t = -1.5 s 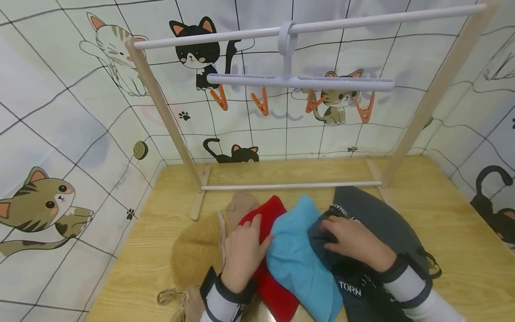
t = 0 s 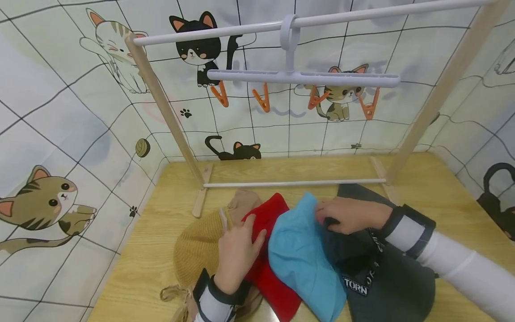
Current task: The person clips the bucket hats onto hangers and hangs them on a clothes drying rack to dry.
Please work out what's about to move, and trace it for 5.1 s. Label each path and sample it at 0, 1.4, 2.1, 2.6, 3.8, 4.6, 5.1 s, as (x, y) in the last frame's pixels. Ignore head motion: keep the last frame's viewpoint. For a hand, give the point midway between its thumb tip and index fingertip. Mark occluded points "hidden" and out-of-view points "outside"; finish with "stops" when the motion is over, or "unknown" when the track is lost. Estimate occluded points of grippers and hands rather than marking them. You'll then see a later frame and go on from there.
dark gray bucket hat with white lettering: (377, 258) (346, 240) (336, 220) (341, 200) (340, 174) (332, 161) (331, 161)
left hand: (263, 227) (271, 220) (273, 208) (296, 182) (330, 128) (334, 116) (333, 118)
right hand: (329, 228) (358, 182) (355, 166) (350, 151) (373, 99) (371, 100) (368, 95)

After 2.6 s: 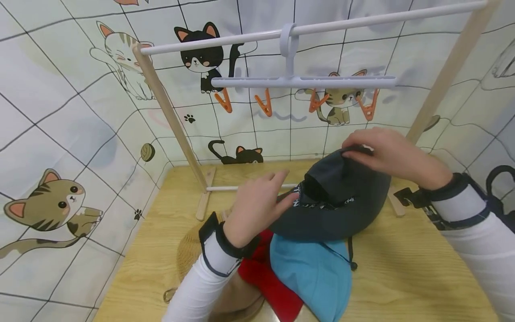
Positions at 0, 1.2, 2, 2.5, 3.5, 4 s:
dark gray bucket hat with white lettering: (335, 199) (334, 174) (331, 163) (329, 163) (340, 164) (336, 158)
left hand: (296, 184) (329, 132) (333, 120) (332, 122) (345, 120) (344, 115)
right hand: (349, 154) (370, 103) (369, 104) (366, 99) (364, 102) (363, 103)

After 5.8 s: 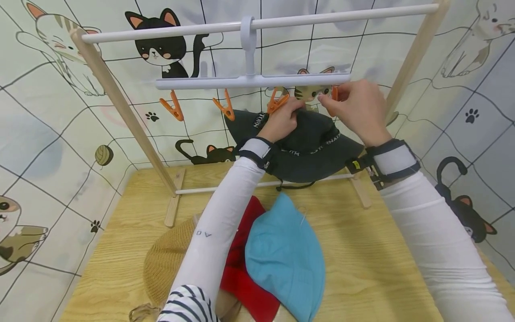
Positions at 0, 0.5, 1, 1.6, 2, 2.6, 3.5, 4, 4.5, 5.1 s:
dark gray bucket hat with white lettering: (306, 145) (315, 151) (320, 157) (321, 165) (322, 166) (322, 163) (317, 162) (319, 161) (323, 154) (325, 153)
lavender hanger with orange clips: (250, 81) (250, 81) (248, 81) (247, 82) (246, 82) (246, 82) (246, 81) (252, 79) (258, 78) (265, 78)
left hand: (306, 111) (315, 109) (327, 112) (323, 120) (324, 121) (326, 113) (319, 116) (315, 115) (295, 121) (277, 127)
right hand: (332, 101) (332, 102) (330, 103) (327, 100) (327, 99) (327, 98) (326, 111) (326, 110) (331, 105) (336, 99)

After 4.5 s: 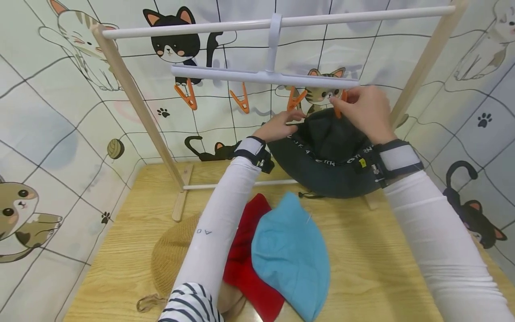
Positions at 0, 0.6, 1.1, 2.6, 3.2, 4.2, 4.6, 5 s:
dark gray bucket hat with white lettering: (332, 154) (333, 153) (330, 154) (327, 165) (319, 168) (329, 163) stops
lavender hanger with orange clips: (270, 77) (276, 77) (280, 76) (283, 72) stops
left hand: (304, 121) (286, 126) (271, 139) (266, 162) (264, 173) (258, 209) (260, 226) (260, 233)
right hand: (342, 105) (346, 100) (346, 101) (350, 114) (341, 137) (339, 184) (332, 197) (332, 199)

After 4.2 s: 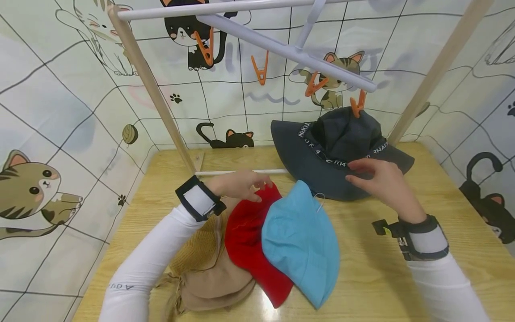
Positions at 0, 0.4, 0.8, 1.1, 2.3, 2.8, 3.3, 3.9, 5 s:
light blue bucket hat: (302, 241) (302, 241) (302, 241) (300, 240) (292, 241) (290, 224) (261, 184) (234, 164) (220, 140)
left hand: (269, 196) (270, 213) (271, 219) (272, 229) (281, 203) (272, 179) (251, 148) (225, 133) (208, 109)
right hand: (352, 172) (345, 186) (344, 188) (346, 190) (337, 194) (335, 189) (327, 171) (310, 157) (243, 106)

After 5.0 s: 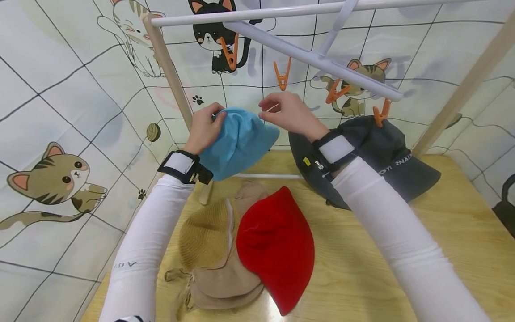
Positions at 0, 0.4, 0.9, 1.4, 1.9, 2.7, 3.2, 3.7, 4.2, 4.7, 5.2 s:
left hand: (228, 112) (228, 107) (229, 106) (227, 104) (229, 102) (230, 96) (231, 93) (233, 93) (235, 94) (237, 99) (237, 103)
right hand: (263, 110) (250, 78) (235, 54) (230, 53) (232, 72) (231, 86) (231, 88) (230, 79) (230, 72) (232, 74) (236, 75)

